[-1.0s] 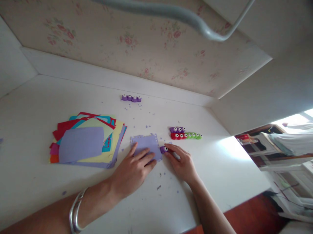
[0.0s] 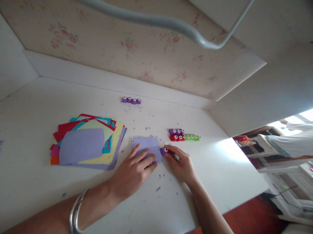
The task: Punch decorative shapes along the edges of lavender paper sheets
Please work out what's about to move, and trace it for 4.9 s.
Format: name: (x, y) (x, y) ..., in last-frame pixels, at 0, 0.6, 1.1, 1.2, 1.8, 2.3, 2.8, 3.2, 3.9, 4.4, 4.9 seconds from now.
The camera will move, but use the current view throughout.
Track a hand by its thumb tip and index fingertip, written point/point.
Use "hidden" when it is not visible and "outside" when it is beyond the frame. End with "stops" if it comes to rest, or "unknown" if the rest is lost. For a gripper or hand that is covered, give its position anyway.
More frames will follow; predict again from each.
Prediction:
purple craft punch: (164, 151) (161, 153) (159, 153) (159, 153) (158, 152) (158, 153) (162, 154) (166, 153) (186, 128) (185, 132) (185, 132)
left hand: (153, 169)/(157, 165) (153, 171)/(160, 164) (156, 177)/(159, 166) (156, 177)/(159, 166) (156, 176)/(158, 166) (156, 177)/(158, 167) (156, 178)/(157, 169) (155, 177)/(157, 168) (156, 177)/(159, 167) (156, 176)/(158, 167) (150, 170)/(155, 161)
right hand: (167, 154)/(164, 148) (166, 154)/(165, 147) (162, 151)/(160, 152) (162, 152)/(160, 153) (162, 151)/(160, 153) (159, 152)/(164, 154) (165, 152)/(161, 152) (166, 153)/(166, 153) (189, 129)/(184, 126) (185, 121)/(180, 121) (142, 104)/(137, 97)

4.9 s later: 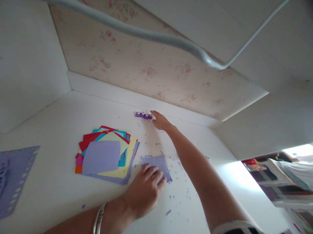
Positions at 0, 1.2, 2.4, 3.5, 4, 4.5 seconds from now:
purple craft punch: (151, 117) (175, 173) (175, 172) (171, 175) stops
left hand: (162, 189)/(167, 180) (164, 188)/(167, 186) (164, 189)/(169, 184) (167, 195)/(168, 182) stops
right hand: (155, 120)/(150, 113) (178, 176)/(175, 169) (177, 173)/(175, 168) (174, 173)/(172, 172) stops

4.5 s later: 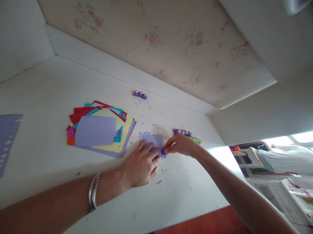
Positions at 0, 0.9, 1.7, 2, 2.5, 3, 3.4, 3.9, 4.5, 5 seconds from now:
purple craft punch: (164, 151) (176, 153) (195, 133) stops
purple craft punch: (144, 96) (144, 96) (144, 96) (144, 96) (144, 96) (152, 106) (170, 149) (168, 152) stops
right hand: (165, 150)/(165, 150) (178, 152)/(174, 153) (195, 133)/(192, 131) (193, 123)/(189, 123) (150, 102)/(144, 92) (153, 106)/(152, 104) (172, 150)/(169, 146) (172, 154)/(168, 149) stops

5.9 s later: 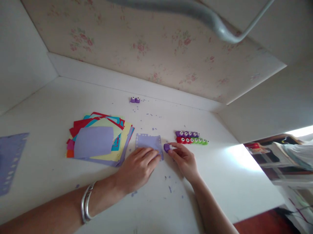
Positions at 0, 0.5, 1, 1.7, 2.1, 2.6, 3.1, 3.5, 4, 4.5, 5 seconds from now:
small lavender paper sheet with punched edges: (149, 147) (152, 143) (153, 140) (150, 144) (151, 145) stops
purple craft punch: (167, 148) (170, 148) (168, 151) (167, 151) (169, 152) (168, 153) (167, 153) stops
left hand: (155, 164)/(160, 159) (151, 157)/(154, 155) (150, 157)/(156, 153) (152, 157)/(154, 156) (152, 157)/(159, 154) (153, 158)/(160, 155) (153, 159)/(160, 155) (161, 167)/(159, 161) (160, 170)/(161, 162) stops
right hand: (169, 151)/(169, 146) (173, 150)/(172, 145) (171, 154)/(171, 147) (169, 154)/(168, 149) (171, 156)/(170, 150) (170, 156)/(168, 150) (169, 157)/(167, 151) (170, 158)/(164, 152) (172, 156)/(168, 149) (168, 153)/(166, 154) (167, 153)/(165, 154)

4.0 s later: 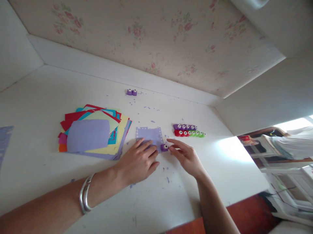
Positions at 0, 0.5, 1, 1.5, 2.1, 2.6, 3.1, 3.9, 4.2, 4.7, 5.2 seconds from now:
purple craft punch: (164, 148) (162, 148) (162, 147) (163, 149) (173, 148) (201, 130) (200, 127) hidden hidden hidden hidden
left hand: (159, 162)/(159, 154) (159, 164)/(159, 154) (158, 164)/(158, 155) (158, 163)/(159, 155) (158, 163)/(159, 156) (158, 163)/(160, 156) (159, 162)/(161, 155) (156, 174)/(161, 171) (151, 172)/(154, 171) (151, 176)/(156, 167) (152, 174)/(152, 171)
right hand: (170, 148)/(166, 142) (167, 146)/(164, 146) (165, 146)/(163, 146) (165, 146)/(164, 147) (176, 147)/(172, 143) (199, 134)/(196, 129) (204, 128)/(197, 125) (169, 105)/(165, 100) (147, 102)/(143, 93) (136, 97)/(132, 90) (133, 93)/(132, 92)

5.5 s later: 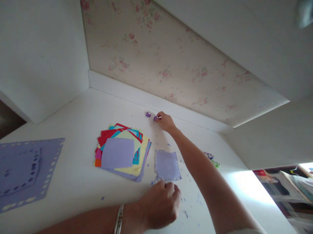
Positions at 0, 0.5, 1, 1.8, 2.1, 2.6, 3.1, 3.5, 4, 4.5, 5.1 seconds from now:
small lavender paper sheet with punched edges: (167, 165) (163, 160) (165, 161) (169, 164) (169, 163) (171, 165) (170, 166) (170, 169) stops
purple craft punch: (156, 118) (185, 161) (183, 168) (186, 166) (186, 166) (185, 167) (183, 169) (181, 170) (180, 171) stops
left hand: (175, 204)/(173, 199) (170, 187)/(170, 184) (164, 165)/(163, 155) (167, 157)/(163, 162) (168, 156)/(160, 163) (169, 157)/(160, 164) (168, 159)/(160, 166) (169, 161)/(161, 168) (167, 162)/(164, 162) (177, 188)/(176, 174) (175, 188)/(177, 177)
right hand: (156, 119)/(157, 116) (186, 165)/(187, 158) (185, 172)/(184, 162) (189, 170)/(188, 162) (189, 171)/(189, 163) (188, 172)/(187, 164) (186, 173)/(184, 165) (185, 174)/(182, 167) (185, 174)/(181, 167) (185, 171)/(180, 166) (182, 172)/(179, 170)

